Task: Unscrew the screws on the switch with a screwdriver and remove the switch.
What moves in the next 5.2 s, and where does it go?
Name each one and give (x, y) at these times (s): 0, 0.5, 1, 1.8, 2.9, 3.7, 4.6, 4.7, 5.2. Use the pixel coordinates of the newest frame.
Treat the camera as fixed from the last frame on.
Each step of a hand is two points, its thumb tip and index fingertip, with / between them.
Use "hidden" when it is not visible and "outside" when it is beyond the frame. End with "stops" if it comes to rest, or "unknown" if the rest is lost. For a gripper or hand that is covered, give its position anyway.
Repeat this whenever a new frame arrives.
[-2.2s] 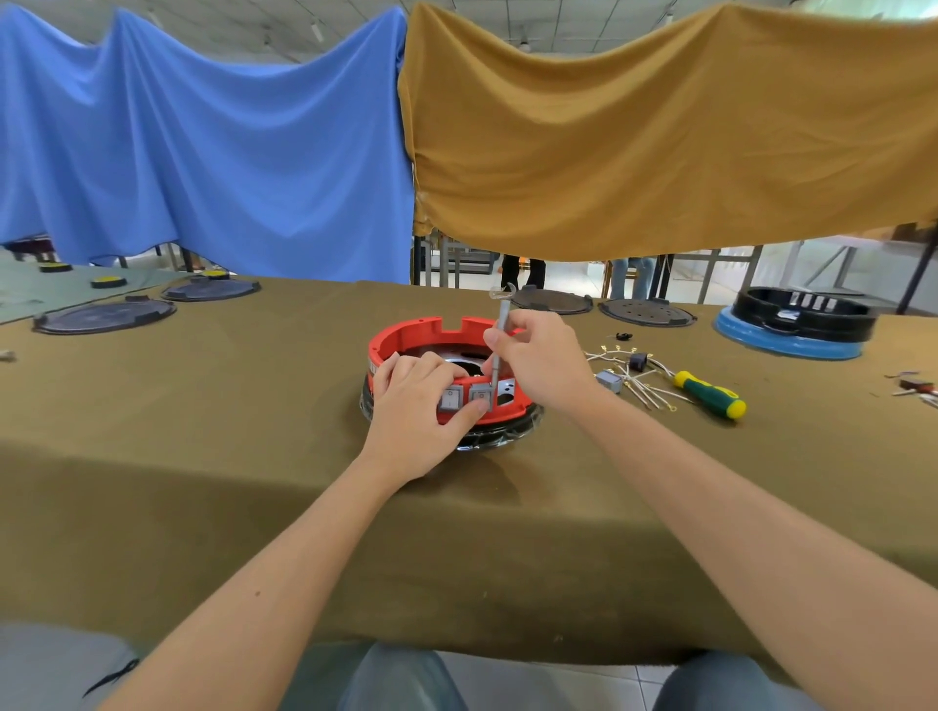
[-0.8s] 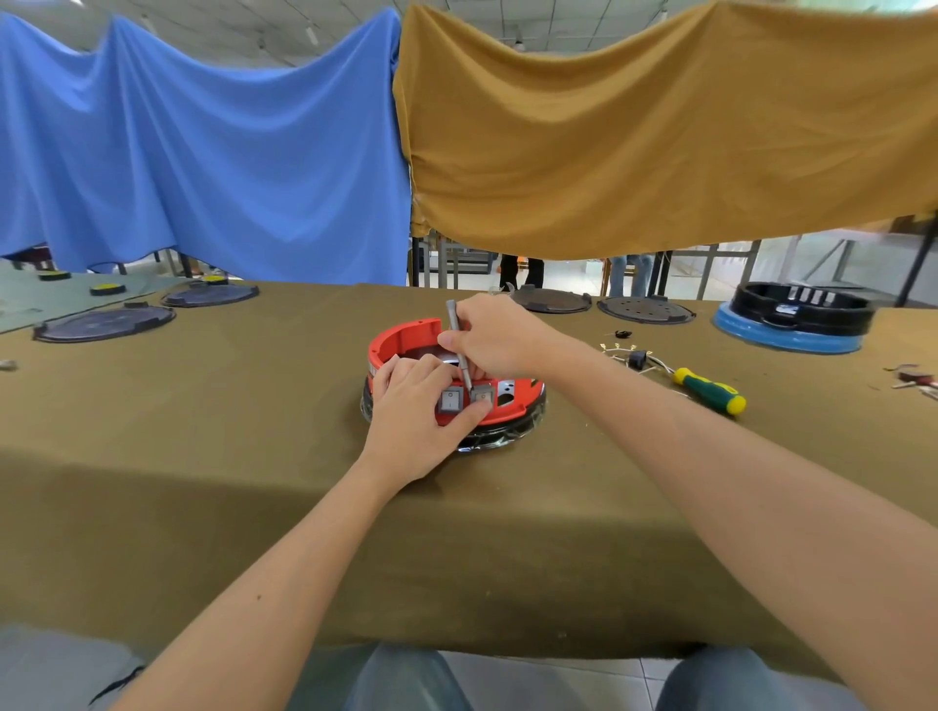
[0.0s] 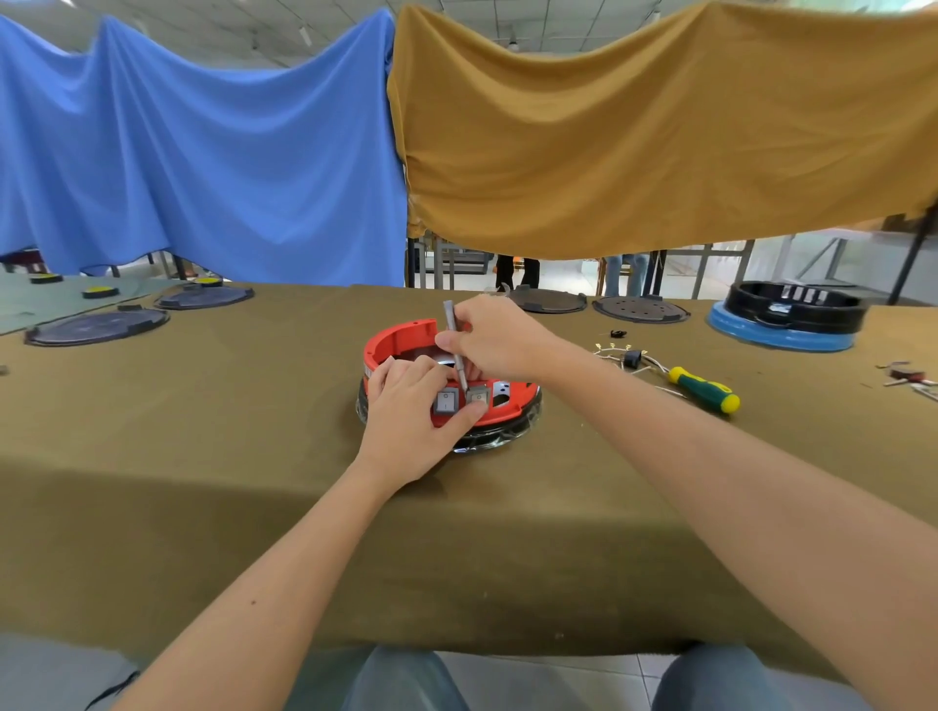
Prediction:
red round housing with black base: (448, 384) (447, 383) (448, 384) (452, 381) (416, 404) stops
thin grey metal screwdriver tool: (456, 346) (498, 350) (496, 348) (515, 347) (533, 433) (488, 430) stops
small grey square switch: (478, 396) (478, 396) (478, 396) (478, 396) (503, 399) stops
small grey square switch: (446, 400) (446, 400) (446, 400) hidden (480, 414) stops
left hand: (480, 396)/(457, 390) (482, 397)/(460, 380) (479, 396)/(459, 379) (461, 382)/(463, 382) (494, 383)/(472, 405) stops
right hand: (437, 334)/(459, 351) (488, 337)/(488, 349) (481, 333)/(480, 346) (509, 329)/(502, 343) (529, 422)/(520, 430) (491, 437)/(476, 438) (488, 434)/(477, 434) (488, 437)/(483, 433) (491, 433)/(487, 436)

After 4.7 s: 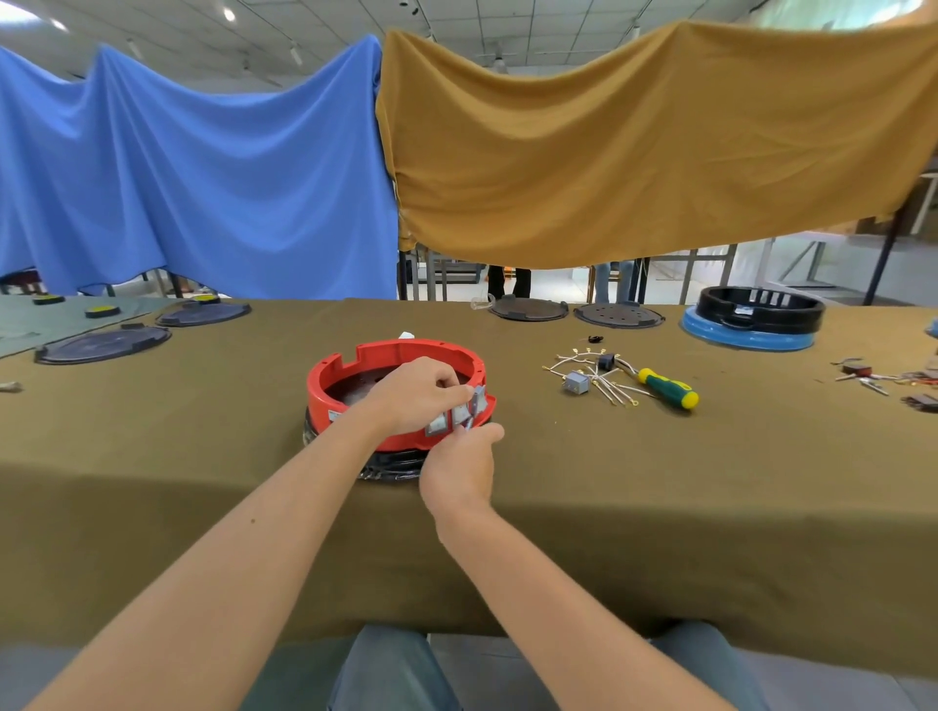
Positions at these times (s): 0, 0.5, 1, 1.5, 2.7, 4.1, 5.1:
right hand: (467, 434)/(463, 431) (469, 431)/(466, 433) (473, 428)/(464, 438) (456, 458)/(481, 404) (484, 420)/(482, 420) (470, 407)/(484, 408) (486, 412)/(489, 405)

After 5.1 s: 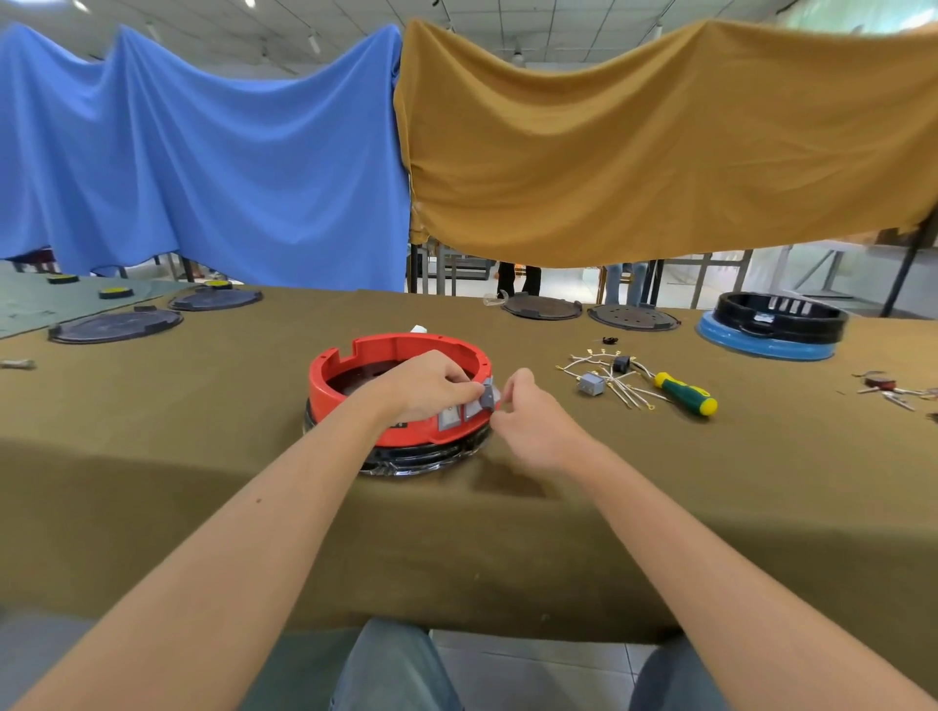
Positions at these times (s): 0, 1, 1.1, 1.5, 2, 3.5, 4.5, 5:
red round housing with black base: (399, 402) (404, 399) (406, 398) (427, 391) (452, 387) (477, 387) stops
thin grey metal screwdriver tool: hidden (601, 370) (641, 365) (683, 375) (624, 369) (504, 346) stops
small grey square switch: (488, 394) (554, 381) (594, 376) (624, 381) hidden hidden hidden hidden
left hand: (481, 381)/(473, 409) (469, 399)/(449, 407) (468, 401)/(445, 405) (480, 391)/(488, 389) (466, 397)/(471, 388) (485, 399)/(474, 381) stops
right hand: (501, 410)/(505, 403) (557, 387)/(581, 386) (595, 379)/(618, 378) (653, 403)/(662, 389) (617, 374)/(610, 360) (496, 327)/(502, 340) (496, 326)/(502, 337) (488, 332)/(500, 347)

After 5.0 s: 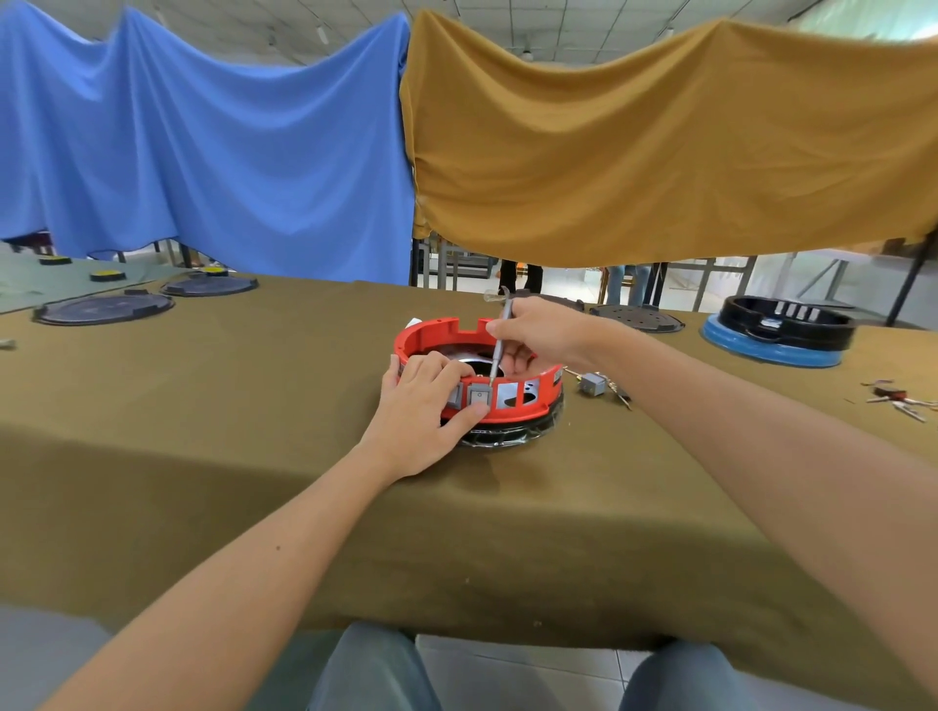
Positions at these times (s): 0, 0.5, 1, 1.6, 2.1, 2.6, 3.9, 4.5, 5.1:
red round housing with black base: (478, 381) (472, 382) (476, 384) (475, 383) (476, 383) (476, 382) (468, 375) (405, 385) (403, 385)
thin grey metal screwdriver tool: (500, 340) (501, 339) (493, 342) (470, 351) (461, 345) (499, 331) (554, 372) (494, 412) (484, 406)
left hand: (482, 399)/(469, 375) (483, 397)/(470, 375) (481, 399)/(468, 376) (482, 399)/(466, 371) (485, 399)/(464, 376) (484, 400)/(469, 368) (461, 371)/(473, 370) (479, 369)/(469, 383) (477, 373)/(469, 383)
right hand: (488, 325)/(500, 341) (489, 320)/(497, 332) (480, 323)/(491, 330) (457, 328)/(469, 342) (455, 327)/(463, 342) (491, 309)/(497, 329) (549, 371)/(552, 372) (502, 409)/(493, 415) (494, 408)/(486, 412)

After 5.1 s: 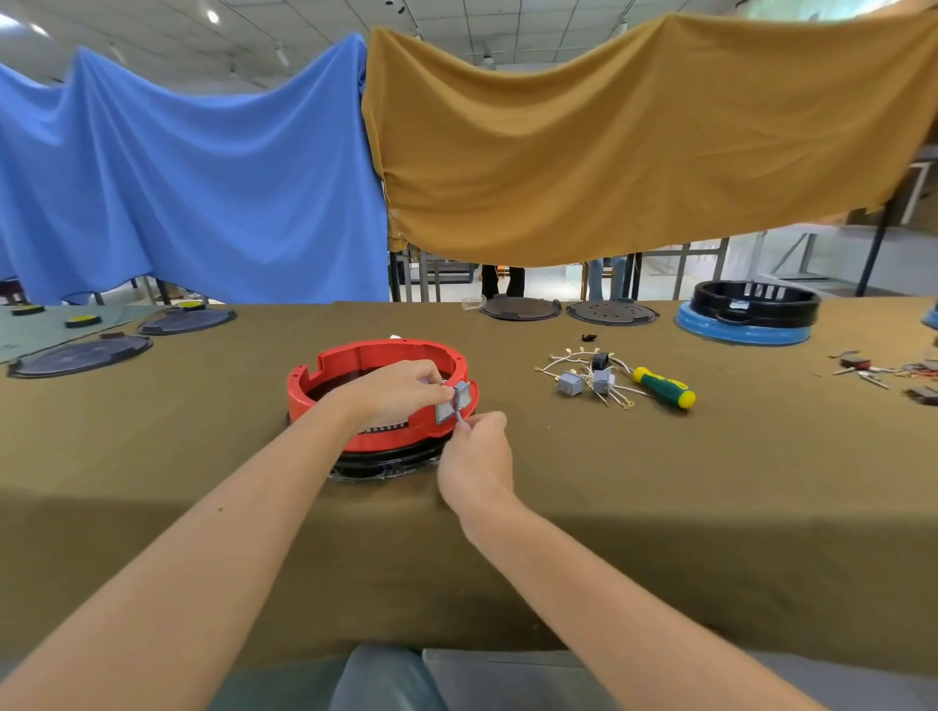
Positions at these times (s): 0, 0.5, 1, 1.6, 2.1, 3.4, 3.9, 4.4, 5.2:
thin grey metal screwdriver tool: (462, 419) (454, 420) (456, 418) (458, 416) hidden (492, 414) (462, 421) hidden hidden
right hand: (471, 420)/(464, 425) (445, 430)/(445, 434) (459, 431)/(458, 429) (460, 433)/(460, 428) (448, 433)/(458, 425) (490, 410)/(497, 413) (469, 432)/(468, 423) (445, 397)/(461, 407) (470, 409)/(476, 391)

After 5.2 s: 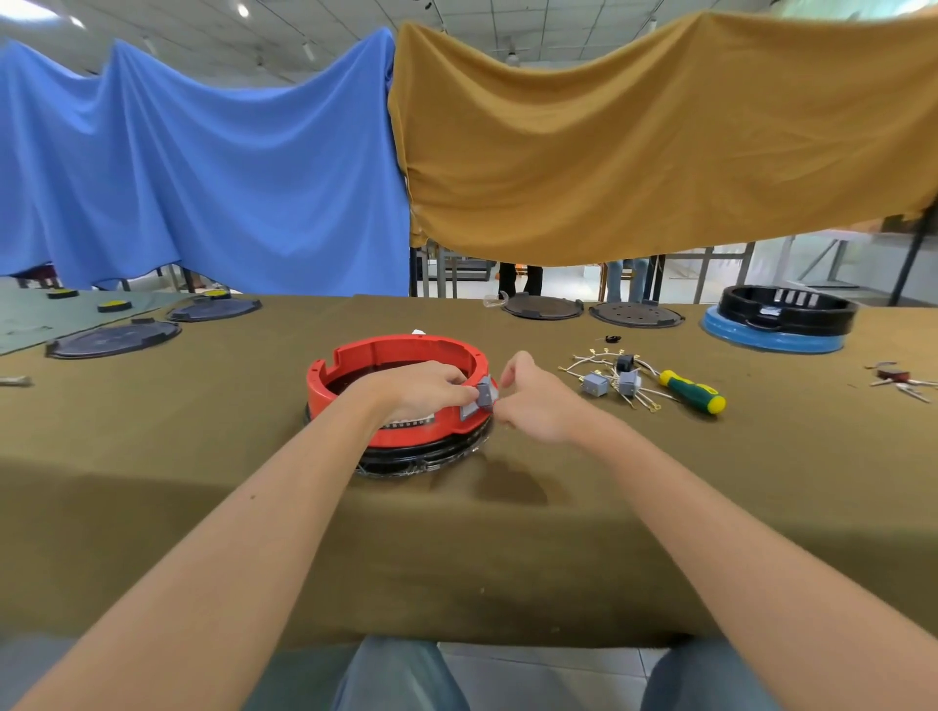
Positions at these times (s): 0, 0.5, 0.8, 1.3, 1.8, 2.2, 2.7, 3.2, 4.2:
red round housing with black base: (400, 403) (400, 402) (398, 402) (407, 399) (443, 387) stops
thin grey metal screwdriver tool: hidden (544, 374) (524, 372) (638, 355) (673, 369) (645, 362) (607, 379) (492, 338) (475, 341)
small grey square switch: (487, 393) (490, 394) (500, 392) (594, 380) (620, 395) (620, 395) (620, 395) (620, 395) hidden
left hand: (477, 389)/(473, 402) (475, 387)/(471, 405) (478, 386)/(478, 404) (475, 399)/(465, 401) (479, 387)/(476, 377) (468, 391)/(471, 372) (466, 401)/(463, 378) (466, 398)/(452, 387) (466, 399)/(448, 390)
right hand: (498, 405)/(503, 387) (510, 390)/(538, 401) (487, 400)/(518, 400) (586, 383)/(617, 378) (640, 384)/(651, 384) (627, 374)/(629, 385) (595, 366)/(591, 374) (491, 315)/(489, 338) (462, 317)/(473, 338)

